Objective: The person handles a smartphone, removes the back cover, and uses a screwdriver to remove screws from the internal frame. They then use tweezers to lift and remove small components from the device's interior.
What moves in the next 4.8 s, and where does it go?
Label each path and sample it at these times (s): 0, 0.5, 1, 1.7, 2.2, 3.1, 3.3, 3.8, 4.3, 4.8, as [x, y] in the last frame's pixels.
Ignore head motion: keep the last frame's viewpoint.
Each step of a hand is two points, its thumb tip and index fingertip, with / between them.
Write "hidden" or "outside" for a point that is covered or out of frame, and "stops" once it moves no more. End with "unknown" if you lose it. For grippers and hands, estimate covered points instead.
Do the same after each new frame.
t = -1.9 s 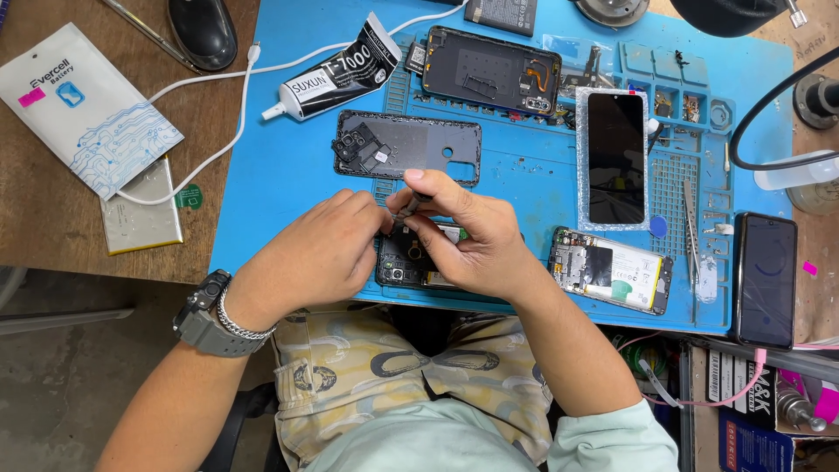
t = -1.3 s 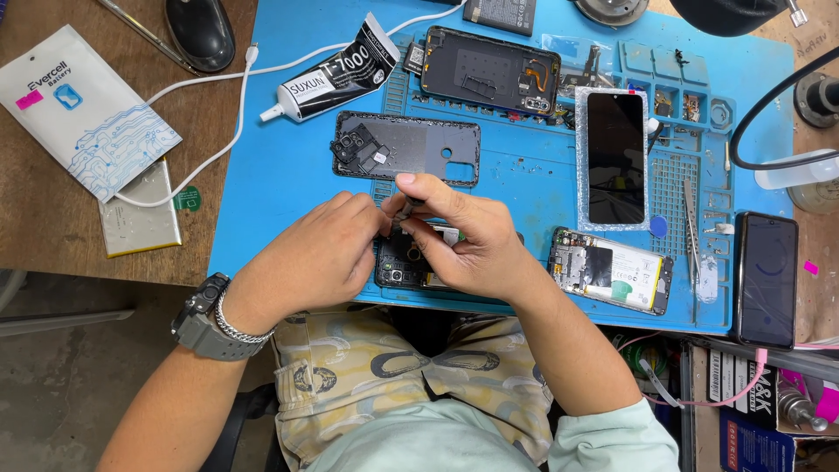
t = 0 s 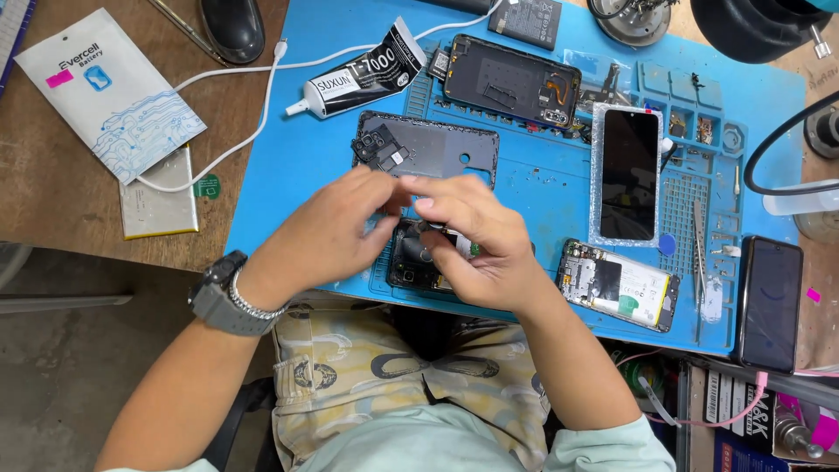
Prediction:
dark precision screwdriver: [417, 224] [431, 219] [438, 226] [478, 234] [511, 205] [513, 208] [520, 207] [518, 206] [514, 211] [486, 229]
small black camera lens cover: [375, 144] [375, 144] [375, 144] [375, 144] [387, 141] [380, 144] [410, 235] [421, 270] stops
left hand: [391, 216]/[403, 214] [391, 254]/[398, 241] [397, 253]/[403, 242] [401, 240]/[421, 220] [376, 163]/[375, 152] [365, 157]/[365, 140] [399, 232]/[408, 227] [396, 287]/[408, 285] [396, 287]/[415, 279] [411, 319]/[430, 283]
right hand: [420, 231]/[416, 204] [420, 227]/[435, 188] [427, 236]/[452, 193] [476, 242]/[502, 196] [510, 213]/[560, 159] [508, 215]/[559, 160] [517, 212]/[572, 158] [516, 212]/[572, 160] [510, 217]/[563, 165] [487, 241]/[516, 194]

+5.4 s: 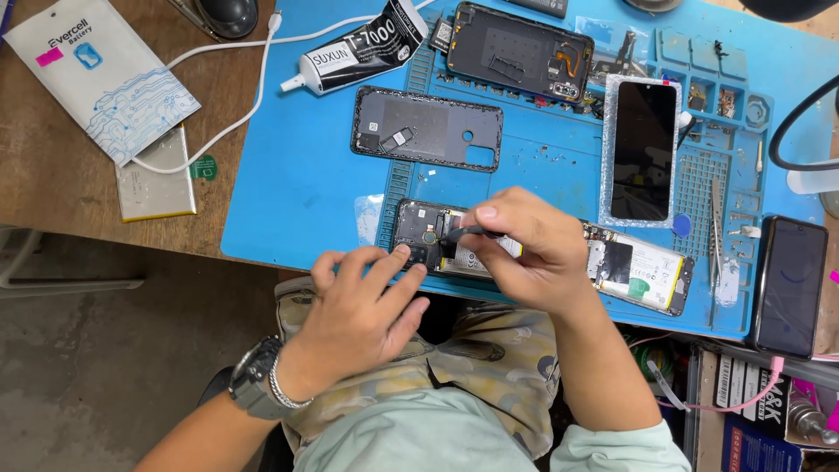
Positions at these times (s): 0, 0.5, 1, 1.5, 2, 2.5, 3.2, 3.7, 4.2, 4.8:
dark precision screwdriver: [464, 232] [472, 231] [481, 213] [478, 229] [460, 243] [430, 248] [400, 256] [407, 276] [412, 261] [460, 223]
left hand: [424, 300]/[426, 271] [420, 156]/[414, 160] [415, 156]/[399, 158] [409, 239]/[430, 231] [408, 254]/[426, 237] [395, 252]/[400, 250] [396, 250]/[393, 251] [394, 164]/[391, 169] [400, 138]/[392, 146] [387, 227]/[413, 219]
right hand: [471, 232]/[472, 213] [468, 235]/[477, 205] [487, 223]/[518, 169] [480, 245]/[541, 195] [461, 254]/[494, 212] [435, 257]/[451, 213] [420, 275]/[396, 273] [407, 291]/[395, 295] [409, 287]/[399, 284] [452, 243]/[502, 187]

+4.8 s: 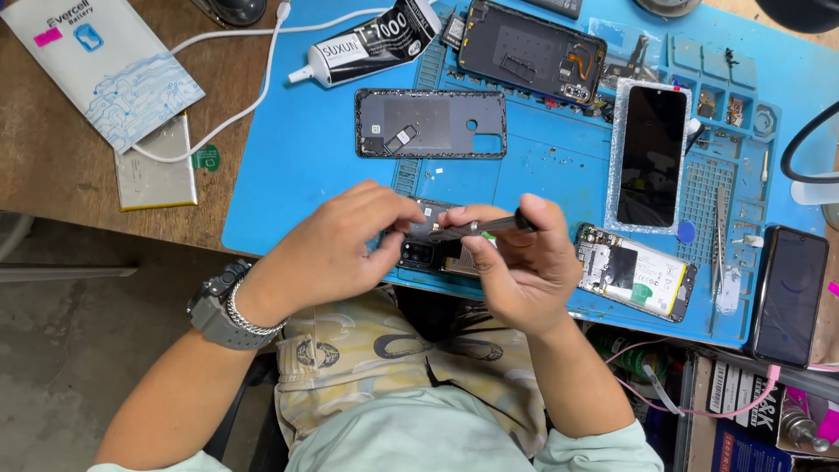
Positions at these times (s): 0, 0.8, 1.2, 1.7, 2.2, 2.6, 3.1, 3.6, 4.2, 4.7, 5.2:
dark precision screwdriver: [473, 228] [439, 235] [436, 232] [419, 241] [414, 244] [409, 247] [465, 220] [456, 238] [450, 232] [428, 253] [437, 243]
left hand: [396, 229]/[424, 222] [396, 238]/[420, 224] [394, 243]/[422, 232] [384, 200]/[410, 188] [416, 120]/[408, 130] [418, 117]/[408, 118] [396, 224]/[417, 216] [410, 244]/[428, 235] [399, 224]/[425, 218] [413, 136]/[405, 142] [412, 151]/[408, 159]
right hand: [463, 248]/[519, 194] [435, 245]/[460, 206] [433, 240]/[449, 202] [416, 251]/[418, 228] [412, 267]/[382, 271] [419, 258]/[401, 246] [453, 231]/[500, 187] [442, 245]/[475, 210] [439, 243]/[455, 210] [442, 256]/[434, 250] [435, 248]/[438, 223]

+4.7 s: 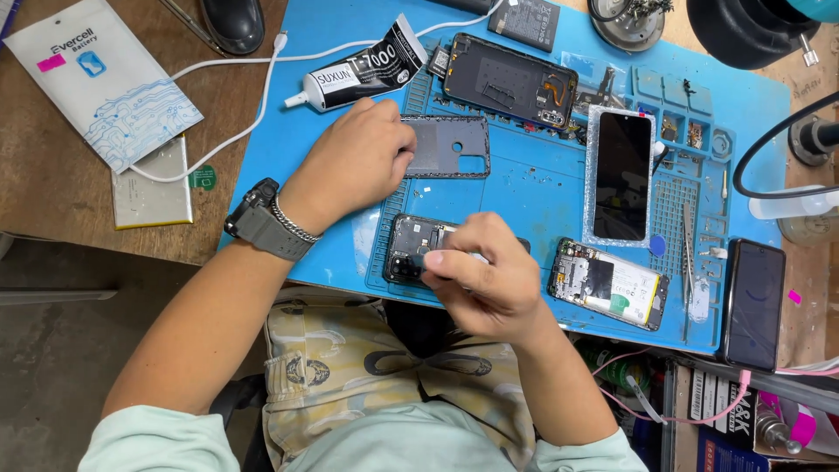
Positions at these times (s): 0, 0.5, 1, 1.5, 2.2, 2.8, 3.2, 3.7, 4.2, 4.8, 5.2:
dark precision screwdriver: [419, 264] [428, 254] [448, 244] [462, 264] [464, 275] [463, 287] [469, 290] [465, 285] [532, 264] [545, 271] [604, 237]
left hand: [403, 155]/[396, 161] [403, 169]/[399, 177] [398, 259]/[415, 247] [417, 275]/[436, 260] [415, 289]/[419, 271] [412, 205]/[405, 211] [421, 192]/[411, 198] [413, 211]/[420, 218] [456, 267]/[472, 264] [473, 268]/[491, 260] [414, 201]/[422, 196]
right hand: [432, 267]/[425, 260] [425, 260]/[429, 235] [443, 256]/[468, 209] [462, 276]/[496, 228] [462, 284]/[474, 255] [467, 292]/[474, 277] [464, 295]/[477, 280] [460, 297]/[472, 278] [522, 277]/[593, 239] [533, 286]/[614, 255] [595, 247]/[671, 215]

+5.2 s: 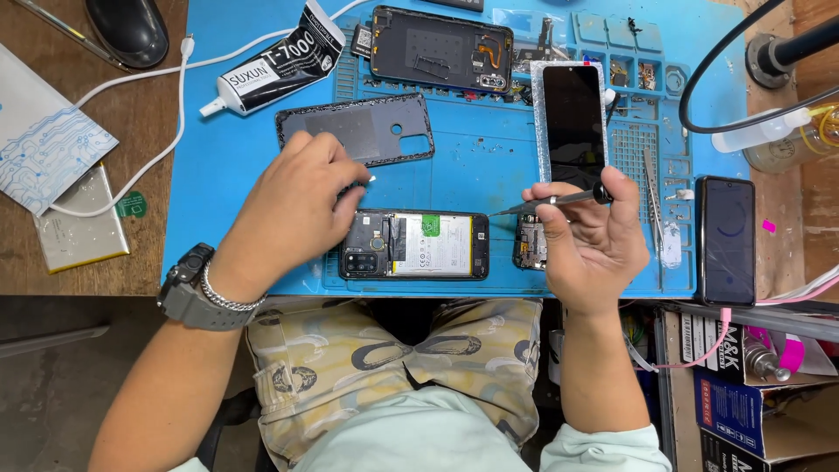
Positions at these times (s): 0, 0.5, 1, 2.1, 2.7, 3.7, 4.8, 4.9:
dark precision screwdriver: [551, 201] [544, 199] [520, 201] [510, 204] [486, 259] [550, 232] [534, 236] [533, 239]
left hand: [354, 192]/[363, 186] [359, 184]/[354, 192] [373, 197]/[378, 203] [404, 246]/[418, 241] [432, 260]/[452, 248] [357, 191]/[360, 187] [363, 175]/[358, 181] [361, 172]/[360, 180]
right hand: [545, 212]/[612, 168] [537, 208]/[598, 162] [514, 207]/[542, 171] [502, 213]/[524, 173] [482, 270]/[547, 241] [543, 241]/[606, 205] [541, 241]/[565, 218] [535, 243]/[559, 218]

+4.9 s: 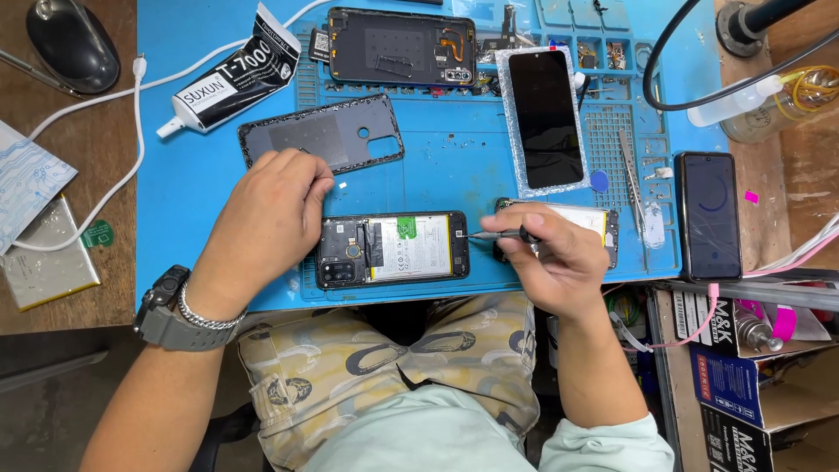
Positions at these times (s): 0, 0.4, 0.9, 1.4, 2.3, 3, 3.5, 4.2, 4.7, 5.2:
dark precision screwdriver: [505, 235] [503, 229] [504, 221] [480, 268] [490, 266] [511, 253] [524, 241] [505, 242] [506, 255] [506, 252]
left hand: [327, 181]/[328, 188] [356, 224]/[381, 219] [406, 263]/[422, 256] [423, 272]/[438, 261] [424, 266]/[438, 261] [343, 213]/[347, 210] [325, 177]/[325, 182] [324, 182]/[322, 182] [320, 174]/[323, 175] [333, 188]/[325, 191]
right hand: [508, 238]/[526, 212] [496, 237]/[517, 205] [496, 238]/[528, 190] [478, 282]/[534, 249] [485, 279]/[549, 248] [507, 268]/[574, 231] [521, 254]/[587, 217] [500, 250]/[532, 208] [500, 257]/[518, 238] [499, 262]/[517, 237]

